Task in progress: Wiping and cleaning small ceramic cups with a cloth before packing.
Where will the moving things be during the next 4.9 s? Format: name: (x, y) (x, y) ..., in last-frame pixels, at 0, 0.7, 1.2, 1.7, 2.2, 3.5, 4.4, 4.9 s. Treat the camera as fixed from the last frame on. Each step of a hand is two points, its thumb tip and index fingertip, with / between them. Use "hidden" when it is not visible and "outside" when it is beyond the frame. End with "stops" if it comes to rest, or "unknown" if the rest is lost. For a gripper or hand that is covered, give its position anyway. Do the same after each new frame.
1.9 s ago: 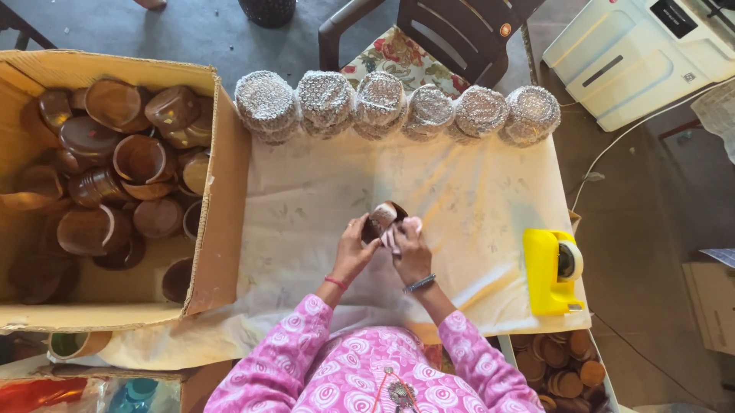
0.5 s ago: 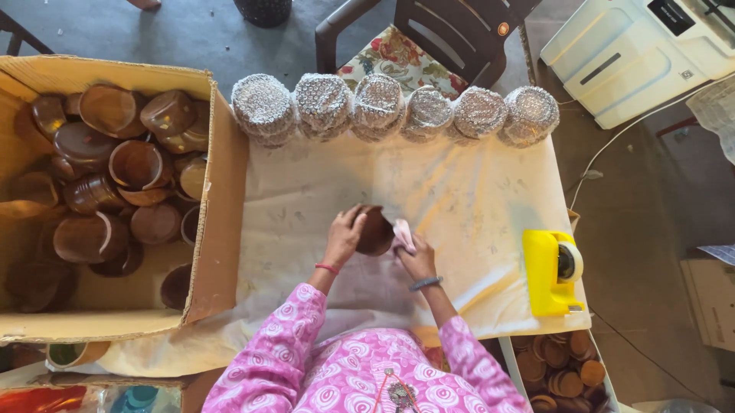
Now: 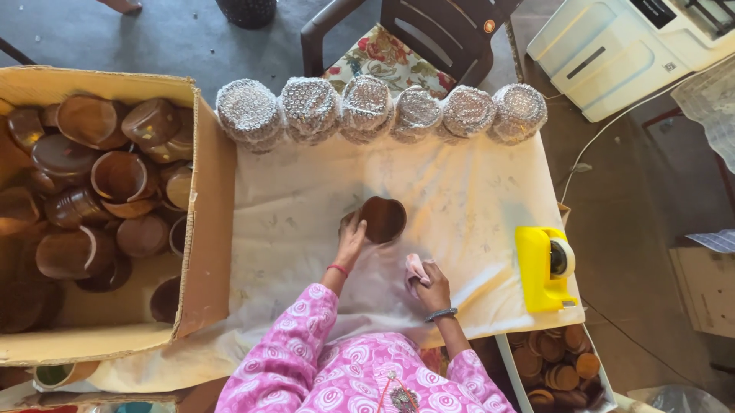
brown wooden cup-shaped holder: (381, 219) (358, 223) stops
pink cloth: (416, 272) (461, 250) (466, 253) stops
left hand: (364, 221)/(360, 208) (349, 257)/(351, 251) (323, 253)/(327, 248) (315, 256)/(319, 251) (318, 257)/(321, 254) (330, 260)/(321, 257) stops
right hand: (415, 278)/(420, 264) (453, 260)/(473, 241) (463, 316)/(477, 304) (463, 407)/(463, 408) (444, 366)/(445, 365) (447, 350)/(459, 362) (442, 362)/(456, 373) (446, 352)/(451, 366)

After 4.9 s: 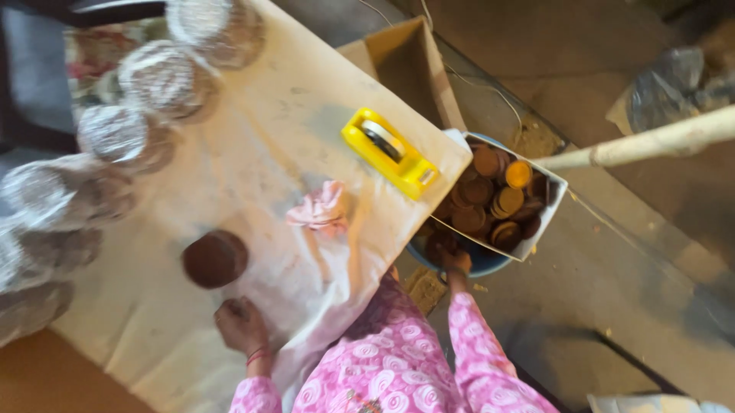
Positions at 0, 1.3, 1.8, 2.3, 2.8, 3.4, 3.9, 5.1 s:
pink cloth: (320, 210) (309, 231) (336, 215) (274, 326) (266, 334) (259, 325) (247, 361) (276, 291)
round brown wooden coaster: hidden (319, 295) (327, 286) (276, 294) (267, 298) (286, 281) (265, 304) (297, 271)
left hand: (245, 299)/(237, 305) (315, 295)/(302, 283) (332, 283)/(317, 272) (265, 288)/(272, 256) (242, 297)/(259, 263) (266, 268)/(283, 246) (236, 297)/(257, 261) (282, 258)/(287, 243)
right hand: (437, 247)/(452, 250) (332, 219)/(330, 198) (349, 204)/(343, 192) (294, 312)/(276, 294) (282, 315)/(269, 297) (279, 305)/(274, 282) (267, 338)/(253, 315) (293, 276)/(289, 262)

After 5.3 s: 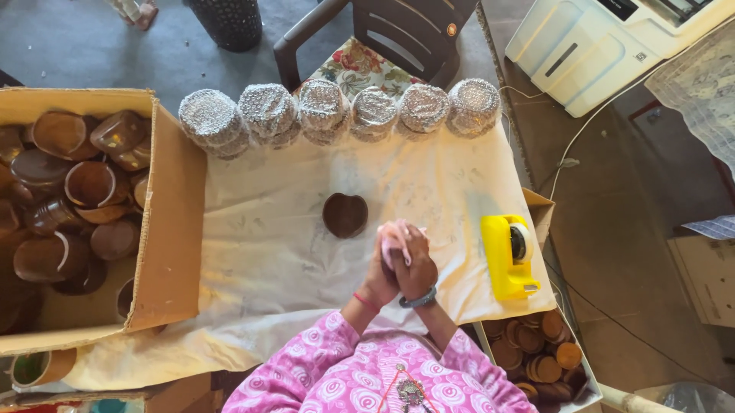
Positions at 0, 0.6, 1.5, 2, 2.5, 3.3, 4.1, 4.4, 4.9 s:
pink cloth: (394, 239) (393, 234) (444, 252) (445, 249) (447, 252) (473, 281) (403, 245) (403, 217) (393, 217)
round brown wooden coaster: (395, 252) (389, 262) (348, 212) (345, 217) stops
round dark brown wooden coaster: (415, 269) (415, 269) (415, 269) (415, 269) (404, 265) (456, 266) stops
round brown wooden coaster: (425, 269) (425, 269) (425, 269) (425, 269) (425, 269) (427, 273) (413, 239) (393, 242) (388, 241)
left hand: (387, 235)/(410, 232) (375, 238)/(401, 237) (341, 221)/(334, 213) (393, 262)/(387, 244) (403, 284)/(402, 246) (426, 289)/(429, 254) (391, 235)/(410, 223) (367, 223)/(401, 218) (366, 223)/(396, 217)
right hand: (400, 244)/(410, 225) (392, 246)/(395, 230) (445, 257)/(453, 248) (446, 254)/(453, 244) (450, 252)/(455, 246) (477, 279)/(476, 278) (401, 259)/(408, 241) (399, 231)/(406, 211) (390, 227)/(399, 207)

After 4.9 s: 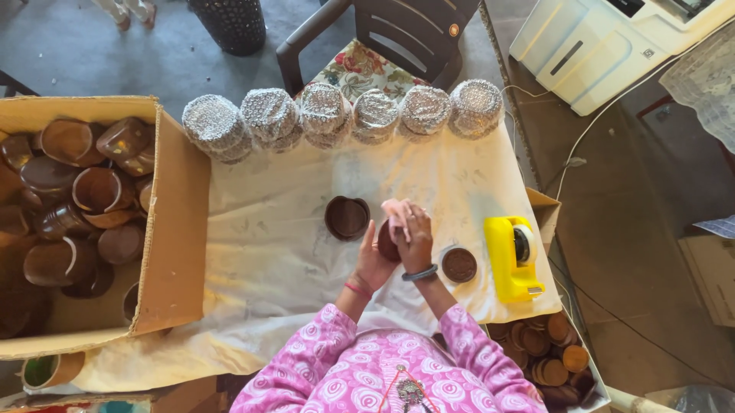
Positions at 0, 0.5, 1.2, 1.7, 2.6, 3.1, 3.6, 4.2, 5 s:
pink cloth: (396, 217) (394, 219) (401, 224) (401, 213) (364, 261) (381, 255) (405, 229) (402, 247) (372, 257)
round brown wooden coaster: (392, 240) (393, 244) (387, 237) (390, 242) (389, 245) (378, 241) (393, 260) (390, 251) (383, 243)
left hand: (370, 223)/(399, 216) (368, 224)/(398, 216) (365, 221)/(389, 208) (370, 222)/(393, 216) (370, 230)/(398, 220) (355, 226)/(385, 215) (381, 235)/(396, 229) (374, 230)/(398, 224) (363, 229)/(391, 222)
right hand: (393, 227)/(402, 207) (392, 229)/(400, 208) (397, 235)/(405, 217) (402, 223)/(407, 206) (364, 273)/(361, 252) (383, 266)/(381, 246) (406, 237)/(406, 226) (396, 256)/(404, 236) (372, 267)/(374, 243)

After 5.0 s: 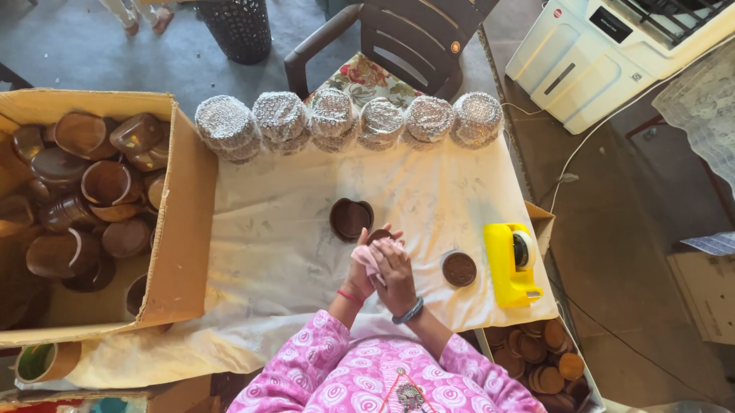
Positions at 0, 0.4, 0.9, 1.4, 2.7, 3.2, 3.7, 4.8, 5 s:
pink cloth: (371, 258) (401, 239) (389, 258) (388, 235) (439, 283) (431, 306) (447, 270) (460, 271) (460, 271)
round brown wooden coaster: (381, 244) (380, 250) (378, 253) (383, 260) (346, 215) stops
left hand: (362, 231)/(389, 225) (368, 235)/(376, 224) (365, 234)/(386, 234) (371, 244)/(397, 235) (363, 256)/(357, 238) (365, 273)/(368, 279) (363, 270)/(367, 276) (365, 274)/(368, 281) (367, 276)/(371, 283)
right hand: (370, 269)/(373, 245) (398, 243)/(399, 233) (393, 262)/(395, 252) (385, 245)/(388, 225) (436, 282)/(435, 279) (434, 312)/(441, 302) (454, 288)/(467, 277) (434, 345)/(437, 345) (446, 347)/(444, 344)

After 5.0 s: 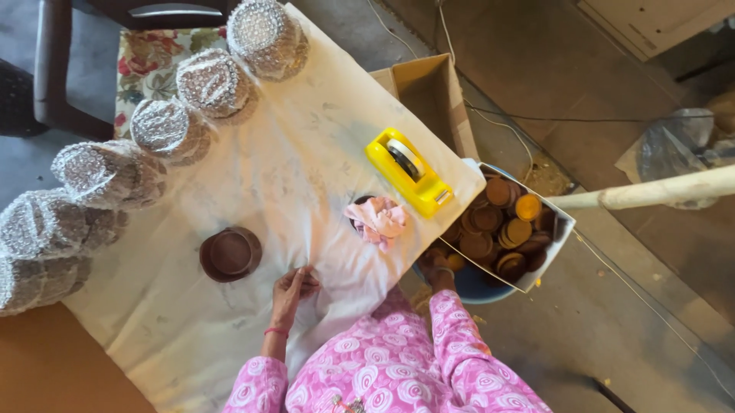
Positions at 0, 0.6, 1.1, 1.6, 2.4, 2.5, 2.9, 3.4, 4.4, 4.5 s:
pink cloth: (377, 220) (377, 220) (377, 220) (377, 220) (377, 220) (377, 220) (355, 209) (276, 274) (315, 235) (308, 241)
round brown wooden coaster: hidden hidden (431, 246) (426, 248) (414, 251) (361, 237) (272, 254) (298, 235) (294, 240) (299, 236)
left hand: (300, 268)/(311, 267) (300, 264)/(311, 264) (304, 250)/(314, 250) (318, 243)/(326, 243) (305, 241)/(320, 238) (294, 237)/(319, 227) (229, 250)/(270, 221) (259, 236)/(291, 211) (267, 238)/(268, 222) (273, 230)/(276, 219)
right hand: (431, 246)/(428, 244) (426, 230)/(423, 227) (445, 256)/(443, 253) (405, 224)/(394, 221) (407, 238)/(409, 232) (363, 244)/(363, 230) (342, 229)/(337, 207) (270, 280)/(259, 263) (302, 228)/(296, 217) (300, 243)/(294, 228)

